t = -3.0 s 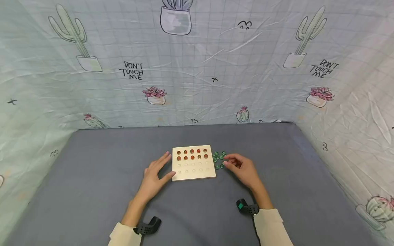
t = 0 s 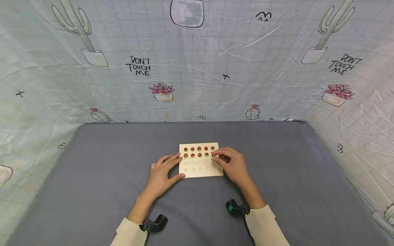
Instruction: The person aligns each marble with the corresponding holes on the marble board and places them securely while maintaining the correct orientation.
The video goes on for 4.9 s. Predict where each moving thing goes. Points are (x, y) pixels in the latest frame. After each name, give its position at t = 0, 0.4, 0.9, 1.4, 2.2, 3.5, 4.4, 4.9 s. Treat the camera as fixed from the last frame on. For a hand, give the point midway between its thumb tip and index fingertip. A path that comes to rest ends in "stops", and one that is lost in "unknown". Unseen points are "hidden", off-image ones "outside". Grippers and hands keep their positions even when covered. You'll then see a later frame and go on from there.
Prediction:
green glass marble: (214, 156) (201, 154) (192, 158) (189, 164) stops
right hand: (211, 157) (199, 155) (189, 158) (185, 164) (184, 165) (189, 161) (231, 164) (229, 168)

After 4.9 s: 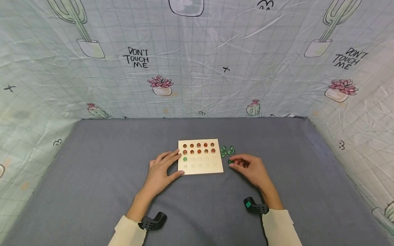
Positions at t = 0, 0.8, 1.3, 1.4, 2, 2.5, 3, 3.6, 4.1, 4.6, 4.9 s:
green glass marble: (230, 162) (229, 163) (229, 163) (229, 163) (230, 163) (222, 160) (210, 157) (201, 155) (197, 157) stops
right hand: (229, 164) (228, 166) (228, 165) (228, 165) (228, 164) (220, 162) (208, 159) (198, 157) (194, 158) stops

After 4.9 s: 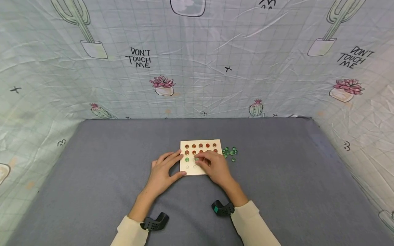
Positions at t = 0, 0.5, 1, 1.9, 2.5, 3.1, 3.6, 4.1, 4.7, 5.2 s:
right hand: (194, 160) (193, 160) (193, 159) (193, 159) (194, 160) (203, 155) (220, 150) (231, 152) (232, 159) (231, 160)

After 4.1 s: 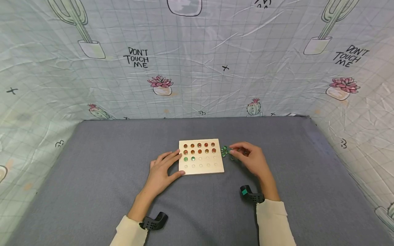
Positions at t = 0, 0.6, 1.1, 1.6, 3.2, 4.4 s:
green glass marble: (232, 159) (232, 159) (231, 157) (231, 157) (230, 157) (219, 154)
right hand: (230, 150) (231, 158) (229, 158) (229, 159) (228, 159) (217, 155)

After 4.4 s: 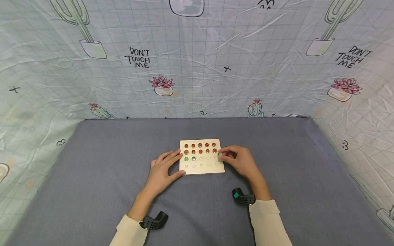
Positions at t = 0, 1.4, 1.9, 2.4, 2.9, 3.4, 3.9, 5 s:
green glass marble: (220, 154) (203, 156) stops
right hand: (218, 156) (200, 158) (199, 158) (199, 158) (199, 158) (199, 158) (199, 158) (215, 150)

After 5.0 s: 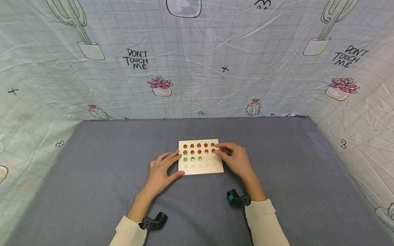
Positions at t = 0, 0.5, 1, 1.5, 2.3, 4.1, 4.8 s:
green glass marble: hidden (223, 155) (223, 155) (224, 155) (224, 158) (215, 154) (210, 156)
right hand: (214, 150) (225, 150) (224, 155) (222, 157) (222, 159) (214, 156) (208, 158)

